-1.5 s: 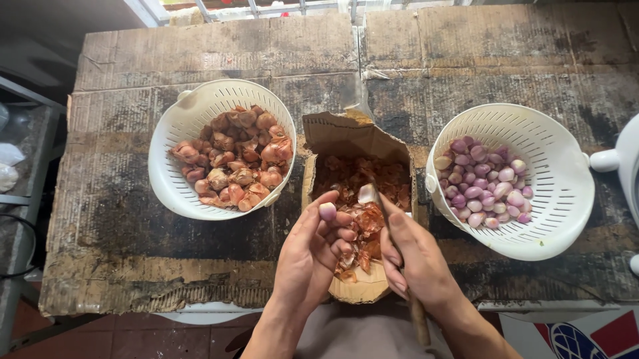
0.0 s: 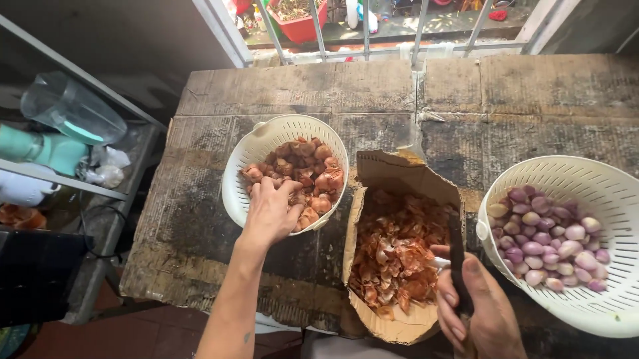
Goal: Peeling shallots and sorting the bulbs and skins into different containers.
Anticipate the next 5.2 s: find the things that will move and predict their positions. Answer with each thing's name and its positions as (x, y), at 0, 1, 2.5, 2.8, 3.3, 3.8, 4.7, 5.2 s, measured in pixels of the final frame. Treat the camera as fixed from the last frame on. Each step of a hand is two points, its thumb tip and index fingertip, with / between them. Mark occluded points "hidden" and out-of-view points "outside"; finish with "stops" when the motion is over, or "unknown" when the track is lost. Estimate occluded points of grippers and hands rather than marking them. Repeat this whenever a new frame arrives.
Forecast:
wooden-handled knife: (460, 289) (414, 274) (428, 310) (423, 302) (427, 314) (420, 305) (438, 316) (440, 320)
left hand: (298, 205)/(298, 186) (389, 264)/(390, 241) (382, 256)/(388, 233) (383, 257)/(390, 238) (383, 261)/(390, 237) (384, 266)/(383, 237) (390, 264)/(397, 252) (387, 266)/(390, 238)
right hand: (469, 261)/(430, 251) (390, 274)/(392, 259) (421, 289)/(399, 241) (409, 293)/(395, 244) (411, 293)/(395, 249) (405, 285)/(393, 256) (426, 279)/(409, 267) (425, 273)/(409, 238)

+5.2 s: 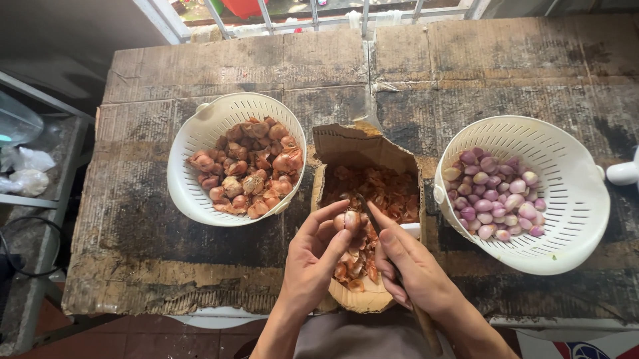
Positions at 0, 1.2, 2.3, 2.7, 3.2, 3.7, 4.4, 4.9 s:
wooden-handled knife: (401, 277) (399, 275) (386, 274) (390, 271) (392, 269) (396, 279) (392, 272) (387, 267)
large orange-pink shallot: (347, 221) (338, 215) (351, 237) (364, 241) (365, 227) (356, 225) (355, 227) (350, 225)
small purple shallot: hidden hidden hidden (319, 225) (332, 244) hidden hidden hidden
left hand: (348, 232)/(349, 205) (323, 218)/(344, 213) (351, 245)/(354, 228) (313, 222)/(324, 214) (365, 240)/(365, 221) (349, 236)/(355, 219) (346, 241)/(355, 227) (341, 234)/(350, 214)
right hand: (385, 235)/(368, 204) (385, 231)/(358, 211) (362, 235)/(367, 268) (364, 242)/(362, 258) (372, 241)/(356, 244) (383, 249)/(355, 219) (376, 240)/(364, 243) (380, 238)/(364, 235)

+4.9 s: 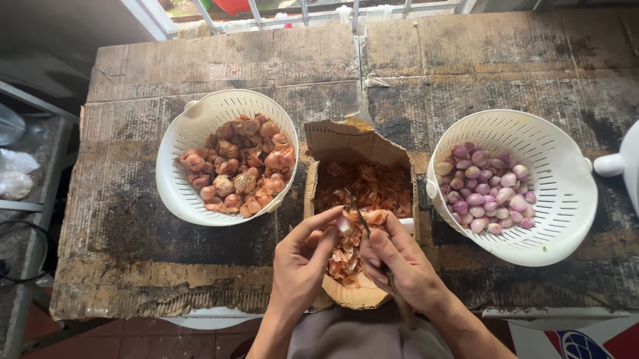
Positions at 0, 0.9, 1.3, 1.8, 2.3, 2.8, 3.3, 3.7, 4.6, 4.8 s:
wooden-handled knife: (381, 263) (392, 274) (386, 272) (400, 302) (402, 275) (390, 271) (394, 271) (400, 273) (413, 273) (392, 271)
large orange-pink shallot: (344, 221) (337, 216) (338, 218) (497, 227) stops
small purple shallot: hidden (315, 236) (317, 236) (390, 195) (344, 204) (349, 207) (350, 213) (346, 212) (350, 216) (344, 217)
left hand: (336, 231)/(344, 210) (333, 226)/(330, 208) (335, 225)/(336, 209) (409, 185)/(387, 148) (342, 212)/(346, 194) (349, 212)/(347, 200) (342, 217)/(351, 207) (342, 217)/(344, 203) (351, 223)/(349, 214) (347, 222)/(337, 198)
right hand: (375, 234)/(359, 232) (380, 238)/(367, 198) (370, 239)/(351, 206) (370, 231)/(366, 251) (393, 241)/(369, 199) (384, 244)/(364, 200) (391, 235)/(366, 206) (393, 234)/(363, 215) (395, 230)/(389, 189) (378, 251)/(358, 221)

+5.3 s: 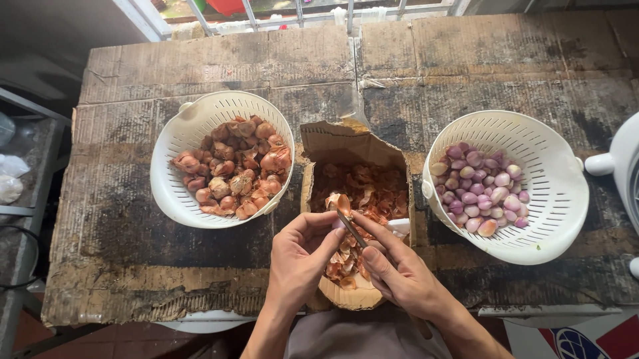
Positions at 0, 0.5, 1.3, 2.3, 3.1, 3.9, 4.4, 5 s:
small purple shallot: (338, 223) (338, 228) (338, 221) (331, 219) (332, 226) (321, 215) stops
left hand: (343, 231)/(342, 217) (345, 234)/(343, 221) (337, 230)/(327, 206) (321, 221)/(325, 212) (338, 236)/(321, 201) (322, 222)/(323, 207) (323, 223)/(321, 205) (323, 220)/(328, 205)
right hand: (366, 251)/(351, 214) (360, 251)/(348, 217) (372, 243)/(350, 207) (367, 245)/(346, 218) (365, 255)/(347, 211) (374, 237)/(354, 210) (367, 245)/(360, 198) (380, 229)/(361, 202)

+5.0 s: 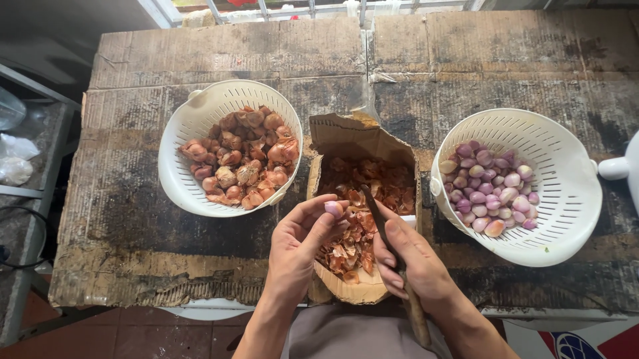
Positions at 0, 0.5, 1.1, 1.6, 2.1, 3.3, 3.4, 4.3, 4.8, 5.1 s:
wooden-handled knife: (399, 266) (399, 270) (420, 261) (405, 255) (400, 255) (373, 262) (380, 259) (390, 257) (433, 204) (394, 212)
tan papery shallot: (248, 175) (248, 175) (248, 175) (255, 159) (265, 163) (325, 225) (308, 217) (358, 243) (399, 224) (363, 226)
left hand: (332, 215)/(337, 200) (332, 218)/(335, 199) (391, 210)/(385, 185) (253, 170)/(249, 152) (272, 159)/(273, 155) (304, 215)/(328, 223) (288, 210)/(314, 210) (343, 222)/(338, 225) (386, 223)/(375, 210) (358, 242)/(354, 214)
right hand: (389, 226)/(370, 199) (384, 228)/(366, 195) (418, 209)/(387, 229) (405, 208)/(363, 209) (396, 208)/(357, 207) (350, 239)/(353, 254) (360, 233)/(346, 236) (370, 237)/(353, 222) (409, 214)/(398, 195) (374, 218)/(367, 200)

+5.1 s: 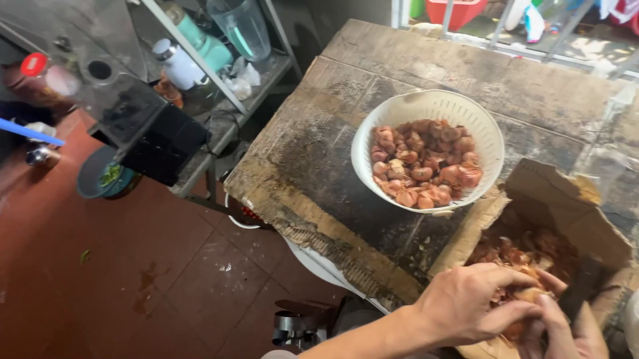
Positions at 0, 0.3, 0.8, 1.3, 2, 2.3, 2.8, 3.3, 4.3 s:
wooden-handled knife: (573, 304) (567, 308) (587, 320) (566, 351) outside (553, 348) (551, 342) outside outside
tan papery shallot: (532, 296) (524, 280) (512, 297) (536, 297) (541, 278) (540, 280) (551, 286) (559, 295) (541, 280)
left hand: (535, 308)/(536, 279) (507, 302)/(526, 282) (509, 310)/(518, 288) (522, 302)/(532, 291) (531, 288)/(524, 262) (521, 285)/(521, 271) (528, 295)/(531, 280) (534, 304)/(541, 280) (528, 289)/(531, 271)
right hand: (542, 296)/(538, 274) (527, 296)/(529, 267) (532, 302)/(550, 281) (559, 302)/(569, 298) (612, 337)/(550, 279) (539, 321)/(536, 268) (535, 319)/(535, 280) (584, 328)/(556, 304) (586, 313)/(557, 277)

